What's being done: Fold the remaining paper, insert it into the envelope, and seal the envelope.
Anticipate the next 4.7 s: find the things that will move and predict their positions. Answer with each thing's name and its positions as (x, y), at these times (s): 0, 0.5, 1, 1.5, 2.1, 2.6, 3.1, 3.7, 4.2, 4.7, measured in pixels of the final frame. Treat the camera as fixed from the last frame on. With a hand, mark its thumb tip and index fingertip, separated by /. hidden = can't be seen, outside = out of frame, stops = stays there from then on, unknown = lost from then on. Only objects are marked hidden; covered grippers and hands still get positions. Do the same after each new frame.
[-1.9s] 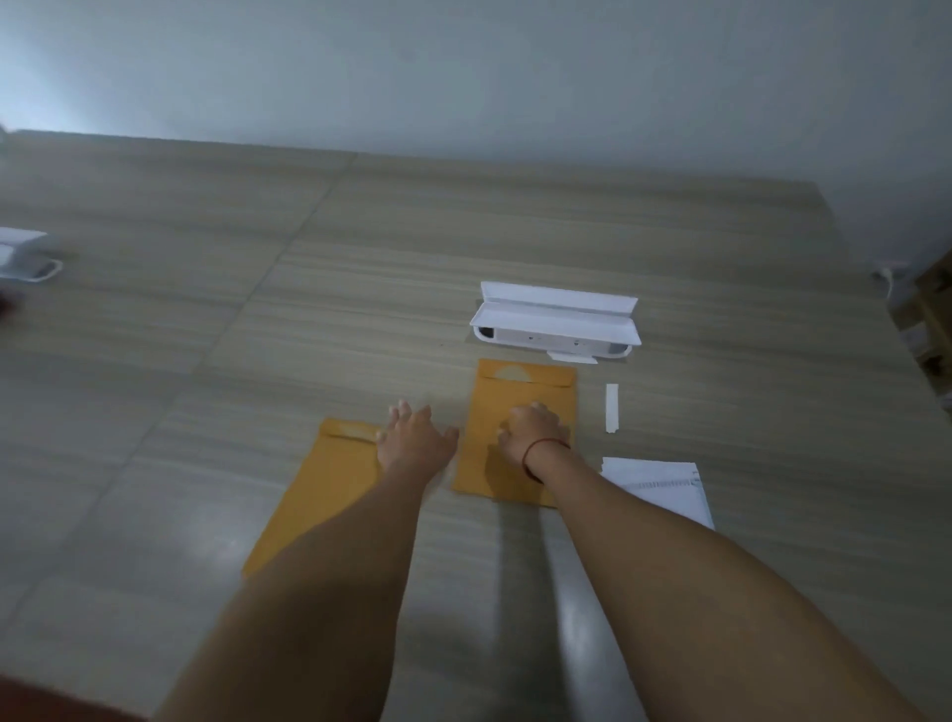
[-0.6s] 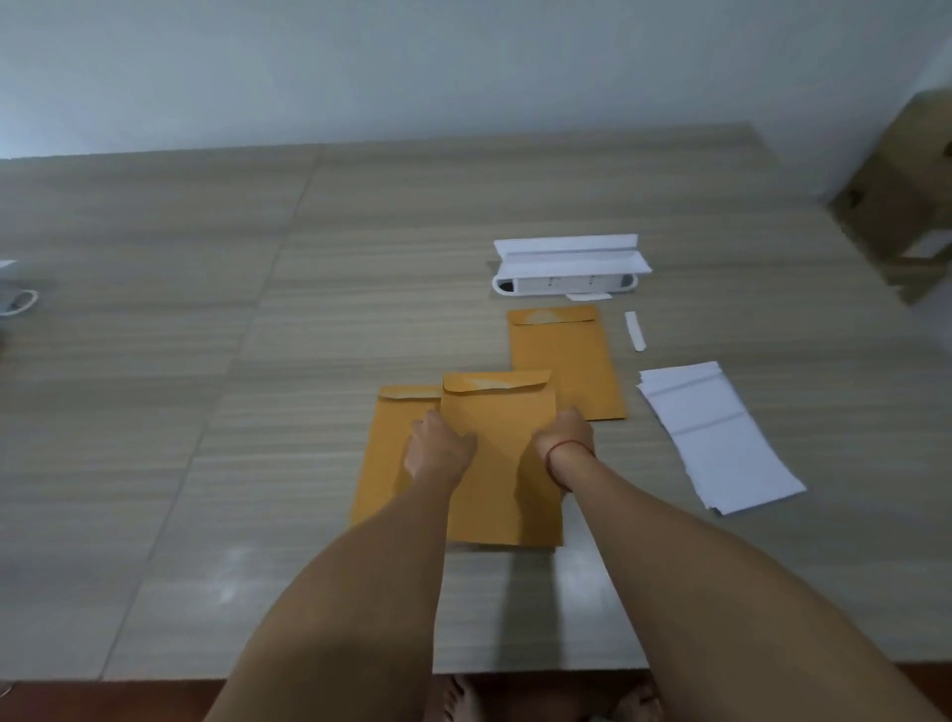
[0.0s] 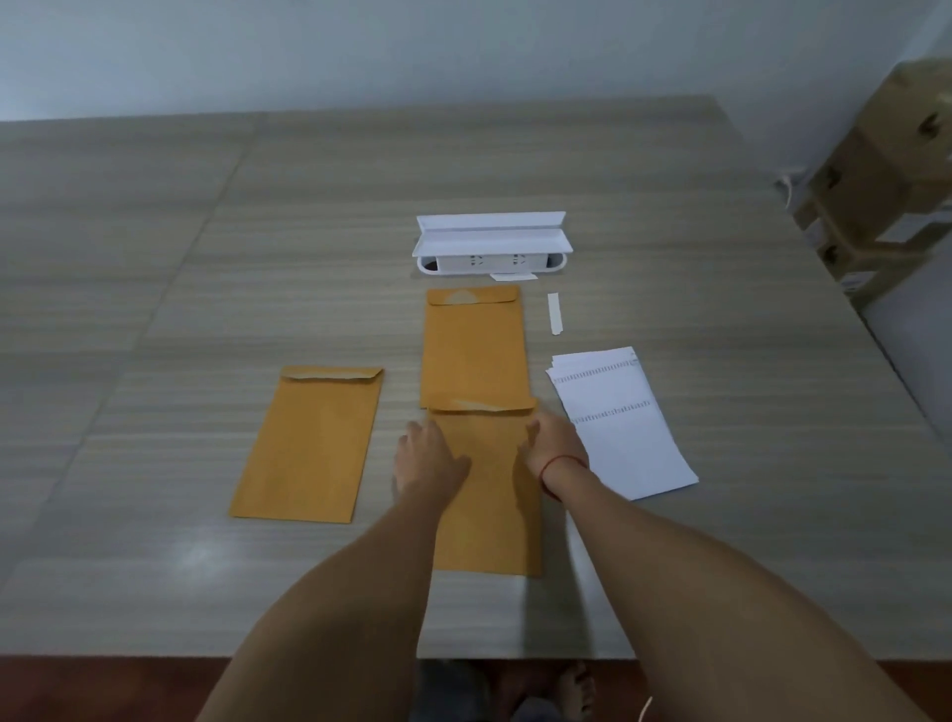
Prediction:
manila envelope: (485, 485) (490, 472) (492, 450) (492, 450) (492, 450) (492, 450) (492, 450) (492, 450) (481, 457) (487, 451)
folded white paper: (619, 421) (619, 421) (603, 426) (610, 431) (610, 426) (614, 420) (552, 403) (503, 358) (524, 313) (507, 335)
left hand: (463, 457)/(434, 437) (477, 422)/(457, 379) (550, 421)/(551, 422) (609, 431)/(607, 425) (607, 412)/(588, 399) (604, 400)/(609, 399) (542, 377)/(537, 374) (453, 368)/(446, 359) (482, 424)/(469, 393) (480, 411)/(471, 389)
right hand: (536, 440)/(529, 431) (529, 431)/(522, 383) (627, 415)/(643, 400) (638, 438)/(670, 432) (647, 436)/(675, 426) (651, 403)/(664, 400) (589, 376)/(590, 370) (535, 364)/(533, 360) (539, 337)/(540, 333) (528, 355)/(527, 351)

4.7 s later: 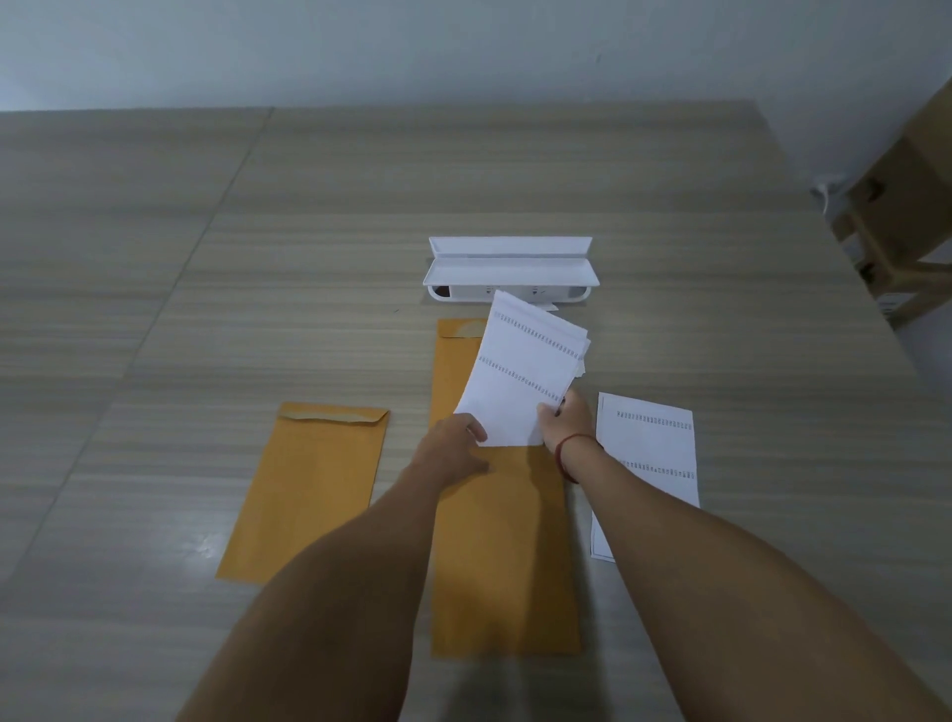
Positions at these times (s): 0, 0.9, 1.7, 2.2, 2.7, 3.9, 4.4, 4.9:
manila envelope: (503, 539) (506, 540) (495, 565) stops
folded white paper: (524, 372) (502, 397) (508, 437) (505, 437) (500, 440) hidden hidden hidden
white adhesive backing strip: (495, 432) (495, 432) (495, 432) (495, 432) (495, 432) (485, 443) (483, 442) (477, 446)
left hand: (493, 467)/(484, 442) (496, 443)/(491, 439) (485, 457)/(480, 453) (482, 452)/(481, 449) (484, 446)/(483, 445) (476, 477)/(454, 437) stops
right hand: (548, 405)/(547, 398) (537, 420)/(541, 408) (545, 443)/(529, 428) (548, 441)/(518, 431) (520, 440)/(508, 443) (506, 447)/(514, 438) (504, 443)/(513, 440) (506, 436)/(499, 434)

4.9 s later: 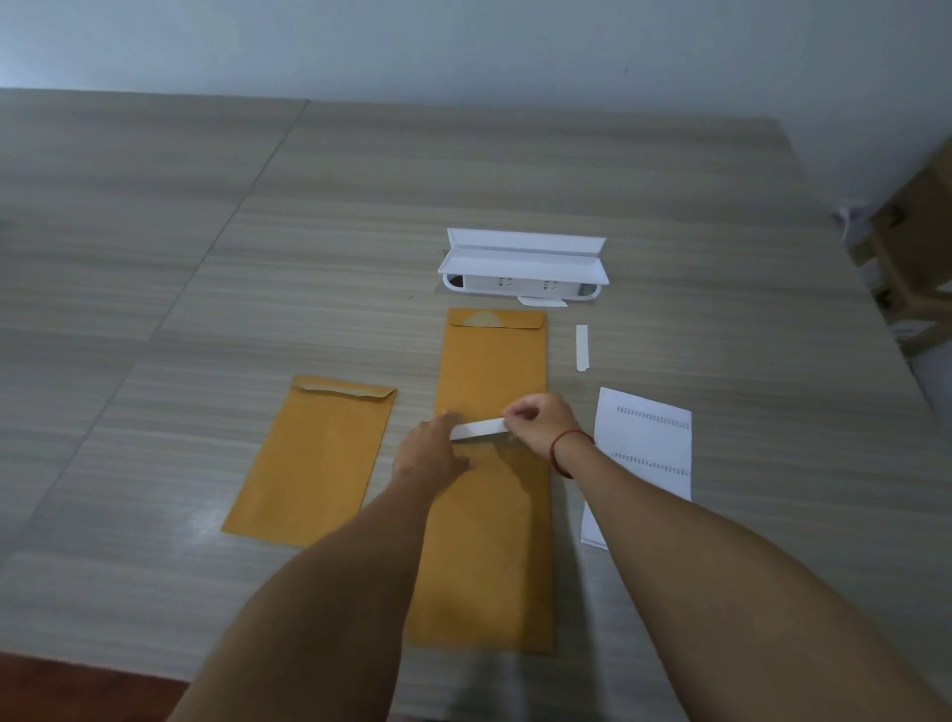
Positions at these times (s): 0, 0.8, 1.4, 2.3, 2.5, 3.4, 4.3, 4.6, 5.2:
manila envelope: (488, 536) (493, 538) (498, 554) (477, 550) (477, 553) (498, 421) (496, 371) stops
manila envelope: (315, 459) (315, 459) (315, 459) (315, 459) (315, 459) (315, 459) (315, 459) (315, 459) (344, 460)
white adhesive backing strip: (479, 429) (579, 365) stops
left hand: (473, 461)/(455, 412) (480, 455)/(468, 411) (484, 504)/(490, 463) (429, 493)/(411, 483) (456, 512)/(410, 495) (489, 388)/(445, 361) (479, 342)/(444, 326) (421, 351)/(388, 344) (299, 435)/(269, 434)
right hand: (507, 418)/(501, 416) (571, 400)/(567, 387) (534, 476)/(502, 456) (538, 488)/(535, 467) (517, 504)/(536, 481) (555, 358)/(550, 370) (536, 337)/(539, 347) (478, 335)/(485, 335) (360, 433)/(382, 427)

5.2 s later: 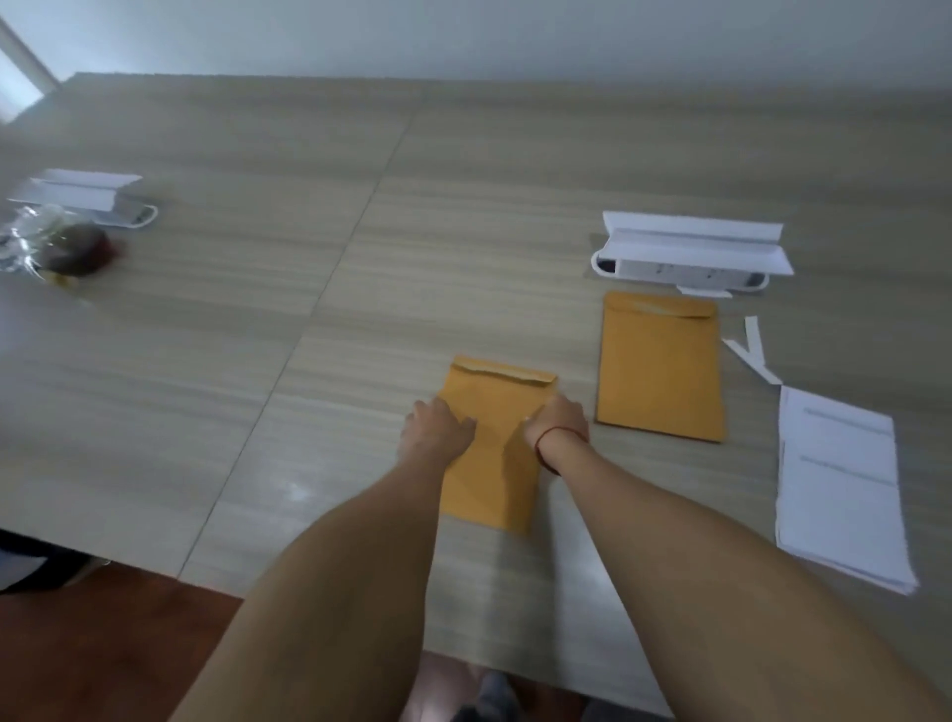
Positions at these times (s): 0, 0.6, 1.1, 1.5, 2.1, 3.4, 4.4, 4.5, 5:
manila envelope: (494, 444) (509, 459) (643, 481) (660, 526) (664, 524) (663, 484) (668, 524) (671, 525) (682, 532)
folded white paper: (840, 484) (840, 484) (840, 484) (840, 484) (840, 484) (810, 498) (704, 354) (701, 348) (692, 345)
left hand: (473, 416)/(437, 414) (505, 426)/(439, 436) (663, 452)/(594, 442) (659, 494)/(612, 469) (675, 480)/(639, 405) (824, 496)/(799, 495) (646, 454)/(633, 424) (668, 472)/(643, 424) (667, 478)/(653, 439)
right hand: (531, 419)/(546, 414) (543, 425)/(566, 422) (709, 458)/(708, 458) (746, 504)/(746, 478) (736, 448)/(716, 425) (872, 520)/(879, 525) (759, 400)/(746, 390) (749, 396)/(738, 386) (728, 391)/(726, 387)

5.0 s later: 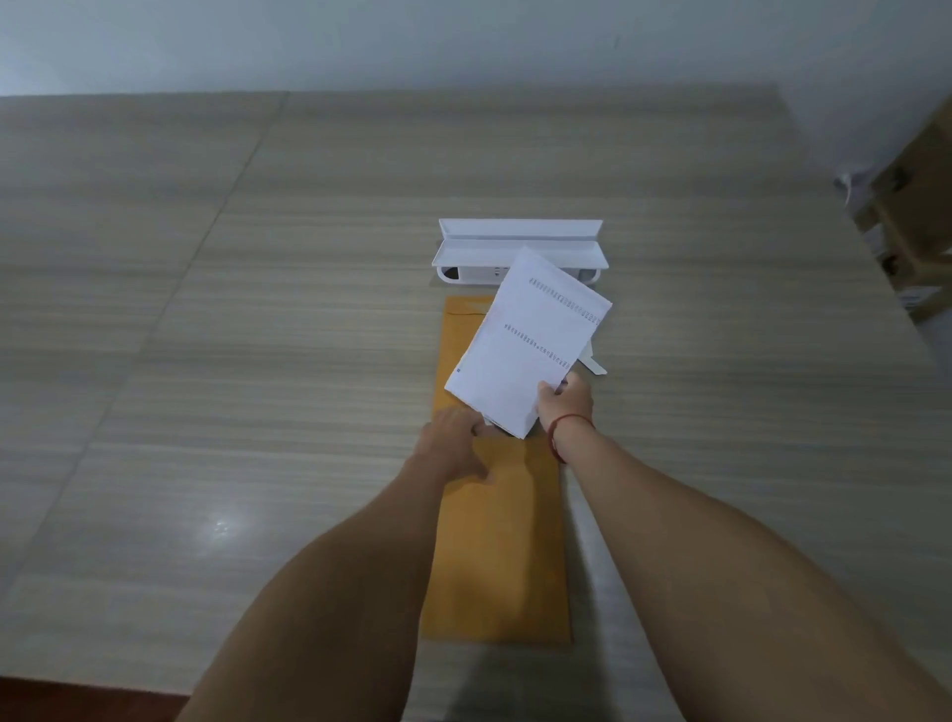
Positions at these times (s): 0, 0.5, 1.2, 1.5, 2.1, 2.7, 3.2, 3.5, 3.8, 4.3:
manila envelope: (501, 531) (507, 530) (500, 521) (507, 516) (512, 516) (510, 520) (510, 512) (508, 515) (502, 524) (497, 526)
folded white paper: (528, 342) (516, 355) (504, 375) (507, 375) (503, 389) (505, 399) (503, 405) (501, 407) (505, 417) (506, 420)
left hand: (492, 479)/(474, 443) (490, 467)/(483, 444) (495, 437)/(488, 424) (499, 436)/(493, 421) (501, 439)/(494, 424) (499, 443)/(494, 426) (492, 432)/(488, 420) (492, 432)/(488, 419) (491, 437)/(486, 426) (489, 432)/(485, 417)
right hand: (547, 386)/(545, 382) (546, 397)/(538, 393) (544, 410)/(543, 405) (548, 396)/(548, 387) (543, 407)/(542, 401) (551, 393)/(538, 378) (549, 403)/(527, 396) (539, 397)/(525, 398) (545, 423)/(524, 414) (543, 427)/(519, 416)

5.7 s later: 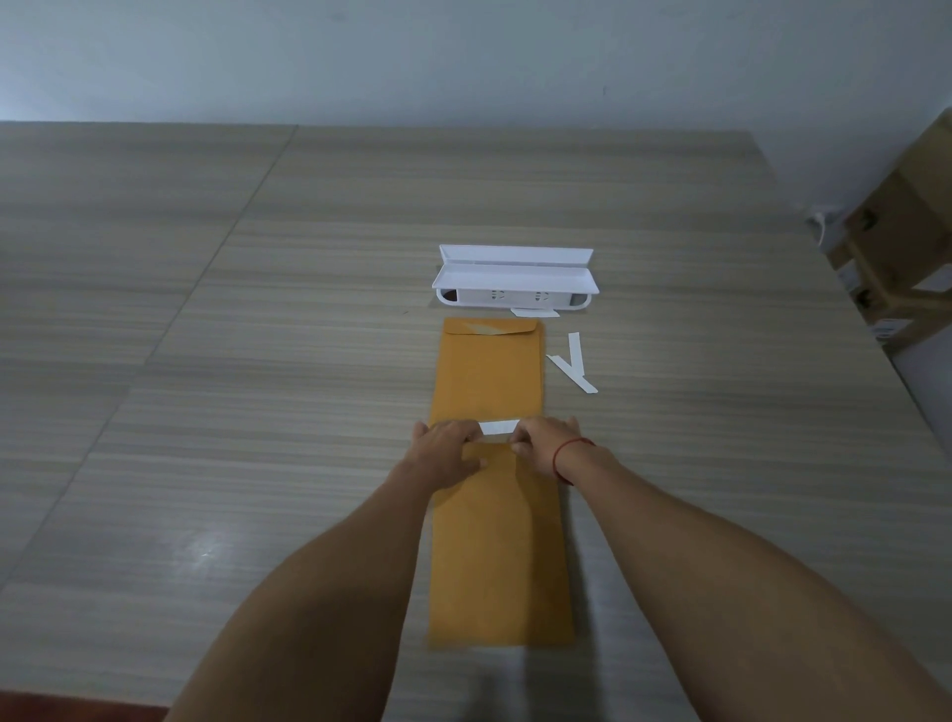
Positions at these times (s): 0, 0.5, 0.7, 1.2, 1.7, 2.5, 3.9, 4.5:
white adhesive backing strip: (498, 427) (498, 427) (498, 427) (493, 422) (490, 422) (484, 429) (580, 398) (580, 398)
left hand: (485, 454)/(477, 438) (476, 442)/(475, 442) (469, 441)/(471, 443) (476, 456)/(458, 412) (476, 457)/(450, 419) (476, 461)/(452, 430) (472, 462)/(485, 453) (456, 488)/(447, 459)
right hand: (516, 438)/(512, 442) (520, 445)/(517, 448) (520, 439)/(511, 443) (523, 431)/(529, 419) (515, 422)/(521, 417) (512, 433)/(506, 431) (535, 464)/(517, 455) (560, 509)/(557, 458)

